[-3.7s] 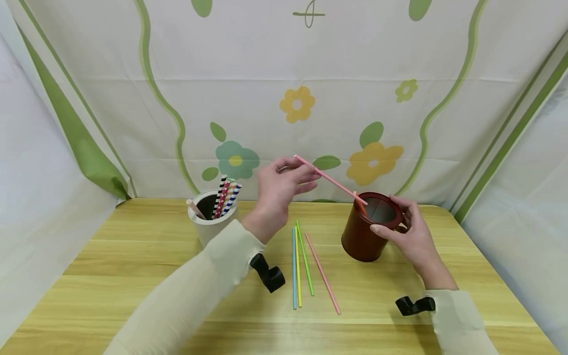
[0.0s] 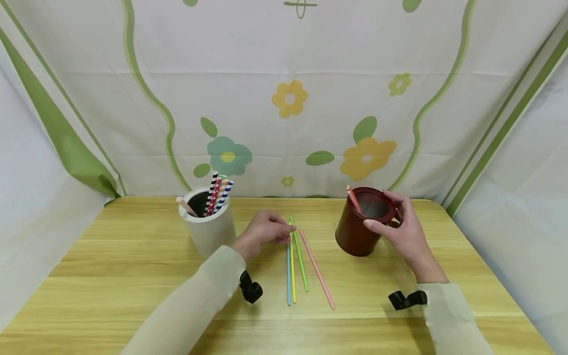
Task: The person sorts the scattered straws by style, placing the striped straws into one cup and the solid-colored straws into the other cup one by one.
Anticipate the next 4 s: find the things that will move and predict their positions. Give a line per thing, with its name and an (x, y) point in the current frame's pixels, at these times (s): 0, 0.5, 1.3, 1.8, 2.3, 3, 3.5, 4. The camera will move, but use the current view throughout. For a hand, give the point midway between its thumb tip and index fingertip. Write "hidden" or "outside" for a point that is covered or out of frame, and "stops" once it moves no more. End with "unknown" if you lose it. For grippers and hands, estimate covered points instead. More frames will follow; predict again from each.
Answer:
blue plastic straw: (288, 266) (289, 263) (287, 264) (287, 264) (288, 264) (287, 266) (296, 255) (303, 231)
left hand: (293, 231) (288, 235) (289, 238) (288, 237) (287, 237) (286, 237) (293, 221) (294, 189)

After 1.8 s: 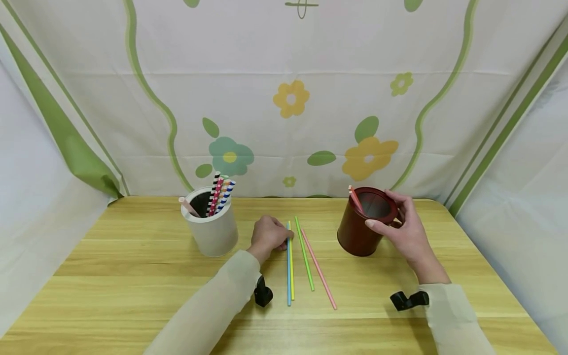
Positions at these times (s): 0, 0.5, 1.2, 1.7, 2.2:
blue plastic straw: (288, 264) (289, 264) (288, 266) (296, 254) (301, 230)
left hand: (289, 237) (289, 237) (287, 237) (294, 221) (295, 189)

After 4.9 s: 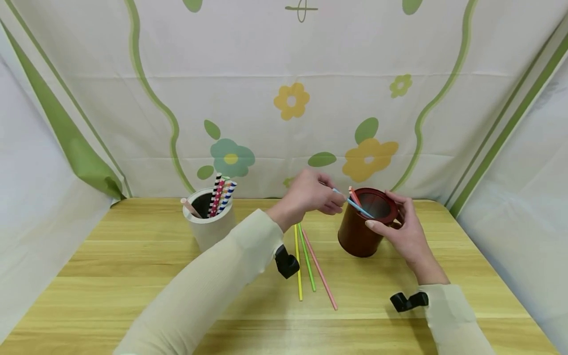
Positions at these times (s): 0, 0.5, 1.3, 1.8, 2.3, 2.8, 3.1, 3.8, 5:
left hand: (343, 201) (347, 201) (347, 207) (334, 224) (309, 231) (293, 233) (291, 234) (294, 236) (294, 239)

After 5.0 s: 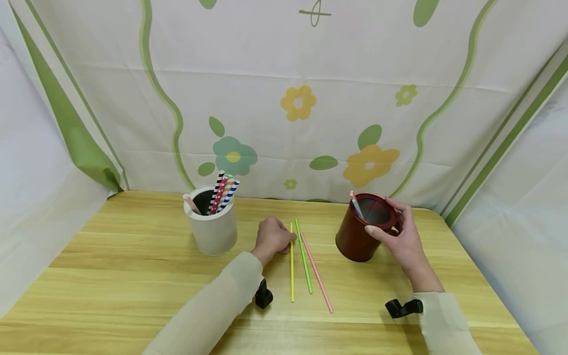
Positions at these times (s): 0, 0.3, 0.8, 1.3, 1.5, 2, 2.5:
yellow plastic straw: (292, 262) (293, 262) (292, 261) (297, 247) (302, 238) (308, 221) (309, 187)
left hand: (293, 241) (293, 240) (291, 238) (294, 220) (295, 211) (295, 194) (286, 173)

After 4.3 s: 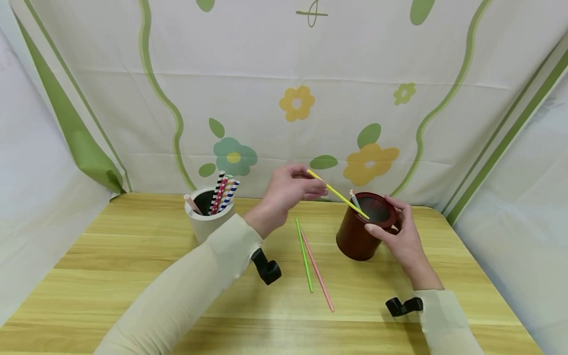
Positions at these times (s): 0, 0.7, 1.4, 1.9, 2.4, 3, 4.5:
yellow plastic straw: (338, 194) (351, 208) (356, 211) (359, 212) (360, 211) (358, 206) (357, 206)
left hand: (324, 183) (331, 204) (336, 208) (347, 205) (354, 211) (354, 209) (305, 241)

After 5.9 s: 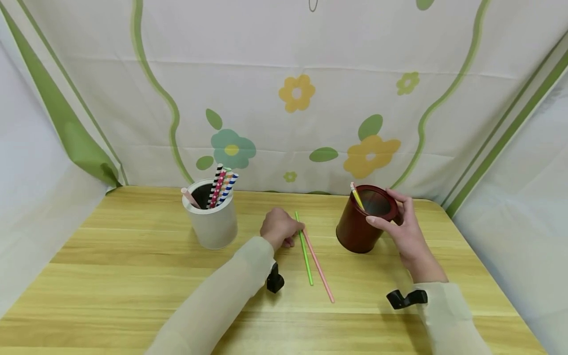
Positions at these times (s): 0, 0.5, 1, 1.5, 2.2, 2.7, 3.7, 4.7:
green plastic straw: (304, 248) (304, 248) (306, 245) (306, 246) (306, 246) (303, 248) (312, 225) (306, 166)
left hand: (300, 233) (301, 232) (300, 231) (300, 233) (299, 232) (300, 231) (304, 202) (286, 139)

